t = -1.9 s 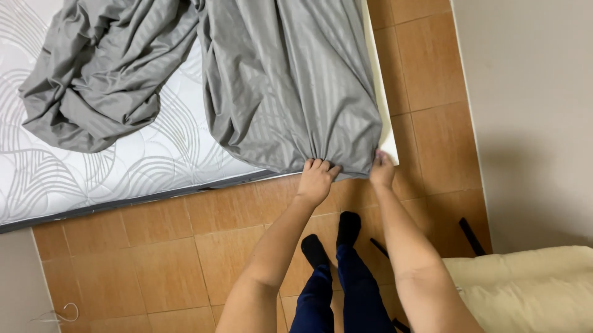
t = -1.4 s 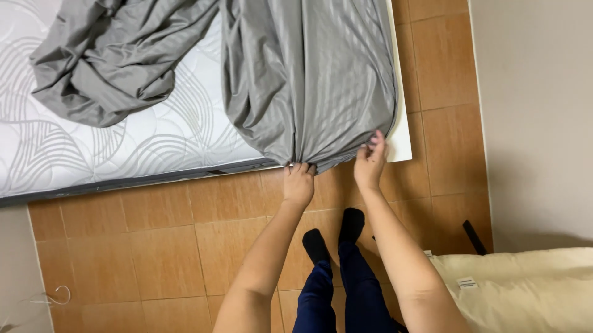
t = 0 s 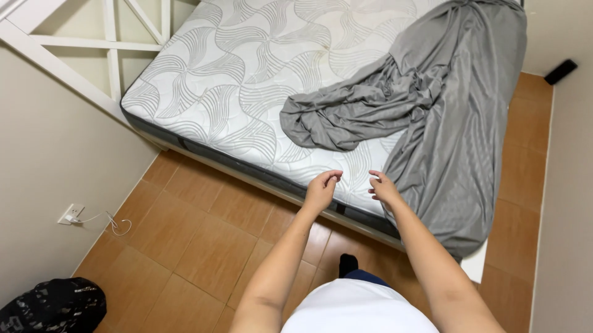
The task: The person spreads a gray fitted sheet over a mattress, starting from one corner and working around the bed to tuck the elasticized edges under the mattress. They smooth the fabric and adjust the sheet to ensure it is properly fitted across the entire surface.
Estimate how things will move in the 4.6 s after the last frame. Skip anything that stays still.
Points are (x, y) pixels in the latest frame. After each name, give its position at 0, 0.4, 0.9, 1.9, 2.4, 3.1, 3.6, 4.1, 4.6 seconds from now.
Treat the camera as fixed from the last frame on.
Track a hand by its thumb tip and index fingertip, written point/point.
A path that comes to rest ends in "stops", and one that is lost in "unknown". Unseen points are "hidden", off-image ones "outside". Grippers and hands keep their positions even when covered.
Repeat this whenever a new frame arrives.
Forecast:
gray fitted sheet: (435, 111) (435, 111) (435, 111) (399, 82) (377, 57) (341, 13) (376, 47) (371, 65) (350, 58)
left hand: (335, 177)/(340, 173) (320, 132)/(324, 127) (274, 100)/(278, 96) (285, 80)/(290, 76) (260, 53)/(264, 52) outside outside (277, 49)/(283, 47) (246, 52)/(254, 54)
right hand: (369, 179)/(368, 172) (344, 142)/(345, 144) (309, 121)/(310, 128) (280, 120)/(287, 118) (265, 56)/(266, 59) (281, 50)/(297, 31) (324, 54)/(326, 59) (286, 24)/(297, 18) (272, 68)/(270, 60)

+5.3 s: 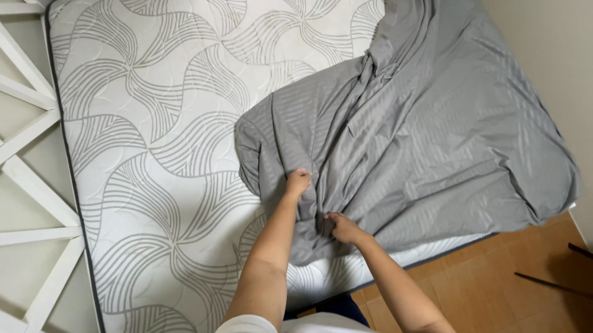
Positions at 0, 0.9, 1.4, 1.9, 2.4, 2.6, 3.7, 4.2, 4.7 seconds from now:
gray fitted sheet: (412, 139) (423, 142) (395, 125) (398, 118) (381, 120) stops
left hand: (312, 173)/(308, 169) (270, 137)/(273, 134) (235, 142)/(241, 142) (277, 147)/(277, 145) (278, 167)/(283, 160) (292, 185)/(298, 177) (492, 293)/(495, 282) (589, 258)/(592, 251) outside
right hand: (334, 228)/(325, 215) (334, 130)/(357, 123) (291, 53)/(289, 51) (289, 132)/(280, 119) (322, 185)/(318, 174) (333, 197)/(329, 185) (496, 308)/(488, 292) (586, 291)/(577, 275) outside

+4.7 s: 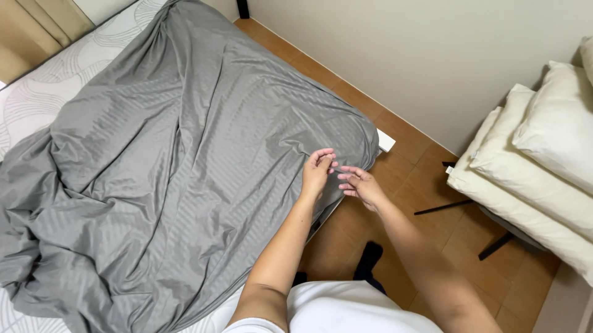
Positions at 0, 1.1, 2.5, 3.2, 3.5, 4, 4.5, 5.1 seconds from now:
gray fitted sheet: (181, 171) (181, 171) (181, 171) (181, 171) (181, 171) (181, 171) (181, 171) (174, 52)
left hand: (330, 156)/(333, 150) (384, 30)/(382, 30) (338, 4)/(336, 5) outside outside outside outside (162, 5)/(162, 8)
right hand: (348, 175)/(342, 168) (397, 47)/(388, 48) (338, 6)/(332, 11) outside outside outside outside outside

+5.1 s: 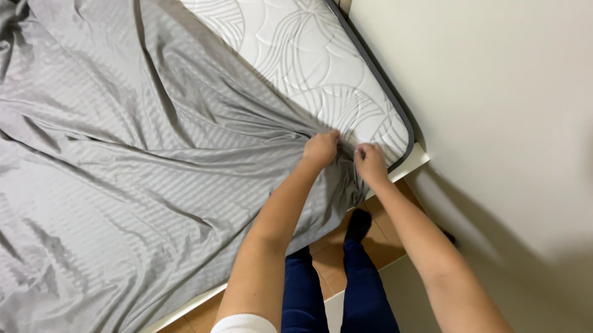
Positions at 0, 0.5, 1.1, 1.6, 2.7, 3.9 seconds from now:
gray fitted sheet: (139, 162) (174, 150) (182, 142) (191, 135) (199, 135) (235, 130)
left hand: (335, 140)/(336, 138) (397, 81)/(397, 75) (401, 85)/(404, 71) (372, 148)/(379, 139) (391, 119)/(395, 114) (401, 77)/(396, 70)
right hand: (356, 152)/(358, 150) (369, 141)/(376, 136) (389, 171)/(386, 168) (409, 167)/(414, 162) (433, 150)/(440, 148) (414, 155)/(424, 148)

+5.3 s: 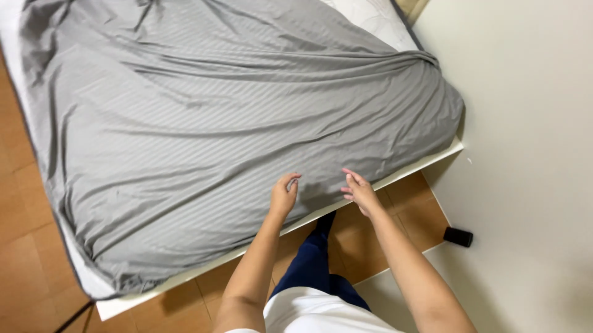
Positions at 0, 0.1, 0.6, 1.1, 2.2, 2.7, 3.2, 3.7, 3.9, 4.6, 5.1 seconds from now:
gray fitted sheet: (218, 125) (218, 125) (218, 125) (218, 125) (218, 125) (218, 125) (218, 125) (218, 125) (218, 125) (178, 109) (184, 116)
left hand: (297, 180)/(299, 174) (292, 188)/(295, 182) (252, 223)/(258, 217) (131, 254)/(137, 245) (61, 290)/(61, 285) (31, 293)/(31, 289) (84, 288)/(94, 280) (100, 270)/(112, 264) (100, 272)/(110, 269) (112, 256)/(128, 248) (109, 249)/(121, 252)
right hand: (349, 174)/(344, 169) (342, 181)/(338, 175) (300, 209)/(297, 200) (195, 235)/(202, 225) (150, 258)/(160, 245) (115, 278)/(126, 265) (148, 286)/(157, 273) (131, 286)/(146, 278) (124, 293)/(139, 285) (164, 259)/(168, 259) (167, 274)/(171, 269)

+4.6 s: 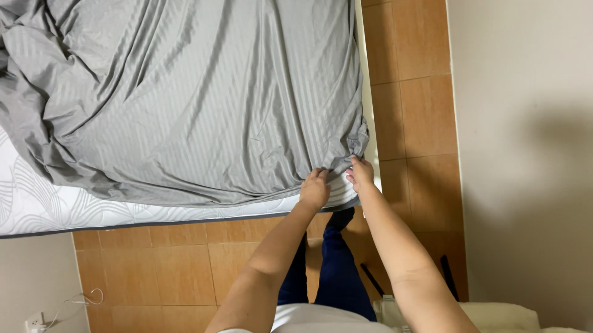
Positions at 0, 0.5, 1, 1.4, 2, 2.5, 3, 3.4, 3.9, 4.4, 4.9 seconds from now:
gray fitted sheet: (195, 97) (206, 100) (217, 114) (222, 113) (216, 121) (230, 129) (231, 140) (227, 128) (232, 133) (244, 127) (227, 119)
left hand: (329, 188)/(326, 171) (320, 191)/(328, 183) (318, 222)/(327, 218) (319, 222)/(334, 218) (332, 233)/(341, 223) (334, 229)/(340, 223) (320, 239)/(325, 235) (295, 242)/(301, 234) (253, 221)/(258, 206) (219, 210)/(223, 207) (189, 241)/(192, 239)
right hand: (352, 156)/(353, 158) (369, 176)/(365, 173) (382, 162)/(367, 159) (383, 157)/(387, 156) (352, 159)/(359, 156) (388, 181)/(390, 178) (366, 208)/(364, 203) (344, 206)/(350, 196) (335, 207)/(342, 204) (259, 221)/(258, 210) (205, 225)/(207, 214)

